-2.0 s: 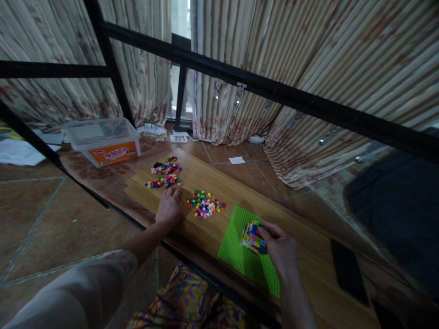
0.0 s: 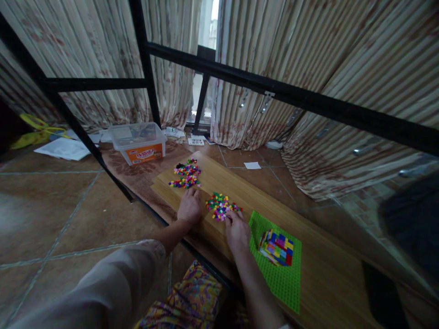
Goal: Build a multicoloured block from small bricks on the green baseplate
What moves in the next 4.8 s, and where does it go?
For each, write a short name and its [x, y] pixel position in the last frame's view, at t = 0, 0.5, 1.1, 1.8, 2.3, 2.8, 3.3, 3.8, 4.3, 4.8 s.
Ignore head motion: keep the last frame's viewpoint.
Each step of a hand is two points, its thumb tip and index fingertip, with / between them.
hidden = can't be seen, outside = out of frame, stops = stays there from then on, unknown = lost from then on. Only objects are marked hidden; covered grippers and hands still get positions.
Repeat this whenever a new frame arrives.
small pale pink brick: hidden [231, 220] [226, 228] [278, 241] [279, 240] [279, 239] [280, 238] [279, 237] hidden hidden
right hand: [228, 218]/[224, 215] [233, 224]/[230, 221] [229, 232]/[223, 231] [279, 241]/[276, 239] [282, 241]/[280, 238] [280, 239]/[279, 238] [281, 239]/[279, 238] [279, 238]/[280, 237] [277, 236]/[281, 231] [243, 246]/[240, 241]

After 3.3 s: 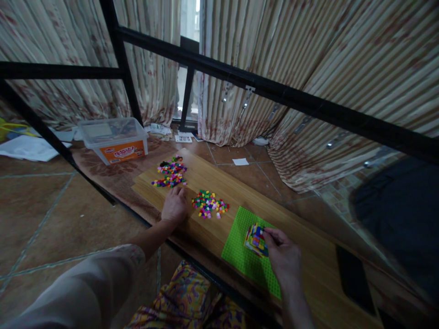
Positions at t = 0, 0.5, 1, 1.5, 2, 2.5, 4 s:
small white brick: [218, 215] [218, 215] [218, 215] [218, 215] [218, 215] hidden [283, 297]
left hand: [184, 196]/[188, 193] [185, 197]/[188, 193] [184, 196]/[188, 193] [184, 197]/[188, 193] [184, 197]/[188, 194] [184, 197]/[188, 193] [285, 295]/[274, 305]
right hand: [264, 232]/[263, 231] [263, 231]/[264, 230] [261, 229]/[265, 224] [228, 242]/[225, 238] [220, 220]/[218, 218] [219, 218]/[216, 221] [277, 298]/[273, 287]

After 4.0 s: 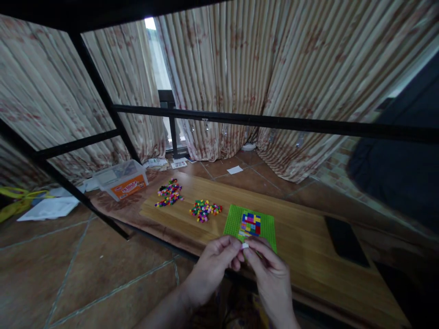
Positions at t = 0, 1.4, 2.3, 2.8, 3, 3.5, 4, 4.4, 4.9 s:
small white brick: [245, 245] [250, 215] [248, 216] [247, 215] [245, 215] [245, 215] [245, 215] hidden hidden
small pink brick: hidden hidden hidden hidden [228, 245] [240, 235] [254, 222] [250, 219] [249, 222]
left hand: [243, 242]/[245, 256] [220, 249]/[218, 255] [220, 253]/[219, 257] [225, 252]/[223, 257] [231, 241]/[230, 245] [241, 233]/[243, 232] [238, 237]/[239, 227] [242, 232]/[246, 218] [241, 231]/[247, 218]
right hand: [245, 250]/[243, 245] [252, 216]/[250, 216] [250, 217]/[249, 217] [250, 216]/[248, 217] [257, 219]/[256, 213] [241, 237]/[240, 234] [256, 222]/[253, 221] [250, 220]/[250, 219] [250, 220]/[251, 221]

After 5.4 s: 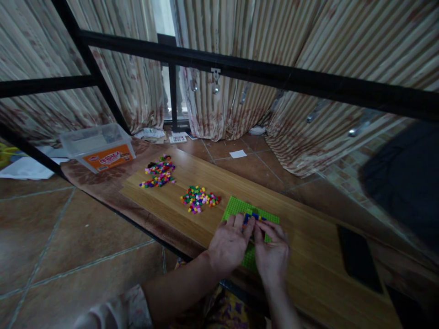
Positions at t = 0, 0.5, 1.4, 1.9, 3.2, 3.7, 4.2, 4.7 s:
left hand: [246, 235]/[252, 220] [244, 234]/[253, 219] [230, 233]/[247, 212] [171, 204]/[177, 195] [177, 195]/[179, 192] stops
right hand: [258, 226]/[255, 223] [261, 225]/[256, 220] [269, 226]/[262, 219] [228, 263]/[222, 255] [214, 203]/[213, 201] [210, 202]/[212, 202] [215, 212]/[213, 207] [215, 214]/[213, 209]

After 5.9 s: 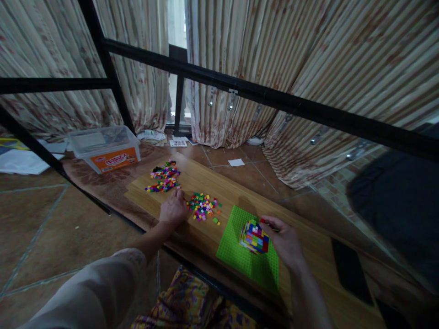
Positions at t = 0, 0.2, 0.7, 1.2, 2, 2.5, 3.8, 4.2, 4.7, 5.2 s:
small lime green brick: [215, 220] [215, 220] [215, 220] [215, 220] [215, 220] [215, 220] [219, 247] [254, 242] [255, 233] [256, 231]
right hand: [262, 223]/[260, 218] [258, 225]/[256, 219] [260, 222]/[256, 219] [258, 222]/[256, 221] [267, 219]/[265, 218] [213, 254]/[207, 252] [222, 250]/[217, 243] [258, 250]/[257, 240] [258, 237]/[255, 231] [261, 238]/[259, 233]

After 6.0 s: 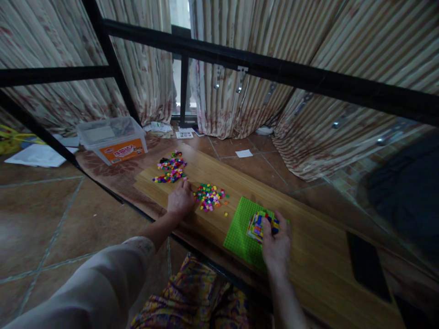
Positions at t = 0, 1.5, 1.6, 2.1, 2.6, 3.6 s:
small yellow brick: [226, 214] [223, 215] [227, 215] [247, 215] [268, 215] [268, 215]
right hand: [266, 220]/[275, 212] [224, 217]/[219, 216] [221, 221]/[215, 221] [285, 219]/[280, 217] [272, 215]/[267, 212] [271, 215]/[267, 213]

